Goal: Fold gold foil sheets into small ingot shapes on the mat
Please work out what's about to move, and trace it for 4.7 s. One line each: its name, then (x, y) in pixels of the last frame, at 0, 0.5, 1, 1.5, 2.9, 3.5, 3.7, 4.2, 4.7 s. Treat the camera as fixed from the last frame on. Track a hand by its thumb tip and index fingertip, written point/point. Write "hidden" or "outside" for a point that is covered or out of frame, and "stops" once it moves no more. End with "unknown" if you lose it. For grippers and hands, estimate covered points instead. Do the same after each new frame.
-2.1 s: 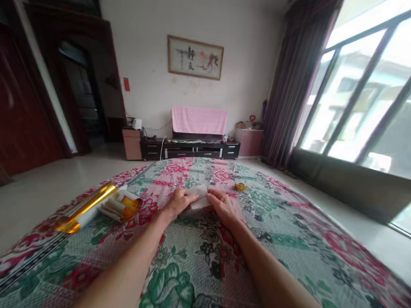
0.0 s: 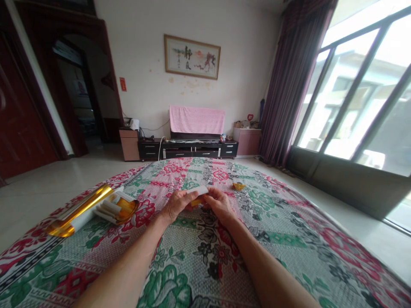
small gold foil sheet with white backing: (198, 195) (198, 196) (197, 200) (198, 202) (194, 208) stops
left hand: (197, 193)/(200, 195) (199, 199)/(199, 196) (194, 200)/(197, 191) (192, 202)/(198, 195) (185, 203)/(193, 204) (191, 205)/(194, 206) stops
right hand: (204, 196)/(202, 193) (206, 195)/(202, 194) (206, 198)/(204, 192) (207, 200)/(203, 193) (200, 206)/(200, 209) (201, 207)/(197, 209) (200, 209)/(197, 209) (199, 209)/(197, 208) (201, 213)/(197, 212)

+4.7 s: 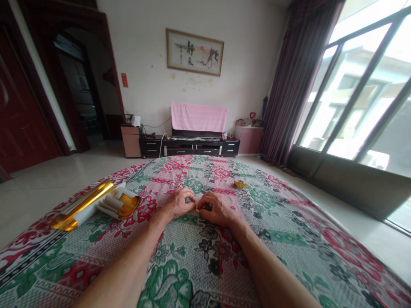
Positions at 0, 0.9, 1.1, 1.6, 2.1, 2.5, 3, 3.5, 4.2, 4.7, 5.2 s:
small gold foil sheet with white backing: (196, 207) (197, 206) (197, 206) (195, 205) (195, 201) (196, 201) (196, 203) (193, 199) (196, 201) (200, 201) (202, 203)
left hand: (194, 204)/(195, 203) (194, 204)/(195, 204) (194, 204)/(195, 204) (191, 201)/(195, 201) (185, 198)/(194, 198) (184, 200)/(195, 195) (187, 198)/(195, 194) (189, 201)/(197, 194) (187, 198)/(194, 198) (193, 204)/(201, 203) (196, 205)/(200, 206)
right hand: (202, 210)/(198, 209) (202, 203)/(200, 208) (202, 211)/(198, 209) (198, 210)/(199, 209) (208, 207)/(200, 212) (209, 204)/(199, 206) (193, 212)/(197, 201) (196, 202)/(197, 202) (206, 209)/(200, 204) (212, 203)/(204, 203) (205, 209)/(202, 203)

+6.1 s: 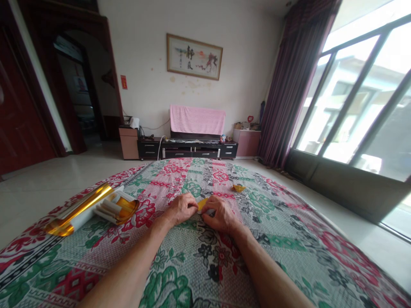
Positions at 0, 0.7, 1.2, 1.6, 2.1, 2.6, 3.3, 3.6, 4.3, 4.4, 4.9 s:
right hand: (206, 215)/(202, 214) (208, 208)/(208, 211) (207, 208)/(207, 212) (208, 208)/(208, 213) (206, 209)/(204, 210) (207, 209)/(204, 210) (208, 209)/(205, 209) (208, 209)/(205, 209) (209, 209)/(205, 206) (210, 208)/(205, 205) (220, 207)/(210, 195)

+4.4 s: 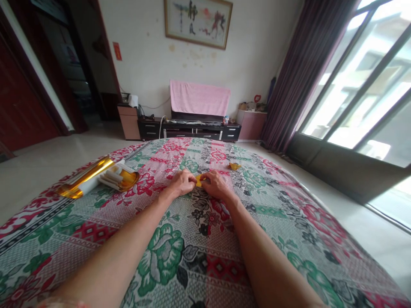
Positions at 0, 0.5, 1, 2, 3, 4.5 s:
right hand: (205, 183)/(201, 180) (214, 181)/(206, 171) (207, 174)/(205, 171) (205, 176)/(199, 174) (206, 177)/(203, 179) (204, 187)/(196, 182)

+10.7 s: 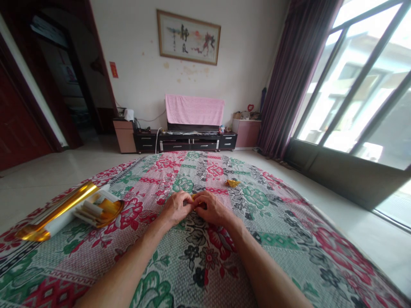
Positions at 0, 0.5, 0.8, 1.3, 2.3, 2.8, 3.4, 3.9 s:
left hand: (192, 204)/(192, 205) (184, 203)/(192, 202) (193, 204)/(192, 202) (188, 204)/(192, 202) (188, 203)/(193, 195) (189, 204)/(193, 201) (190, 203)/(194, 203) (188, 206)/(196, 207)
right hand: (200, 208)/(192, 207) (199, 208)/(193, 207) (200, 209)/(193, 208) (199, 208)/(192, 208) (202, 204)/(198, 191) (202, 204)/(198, 193) (205, 200)/(200, 192) (207, 201)/(202, 193)

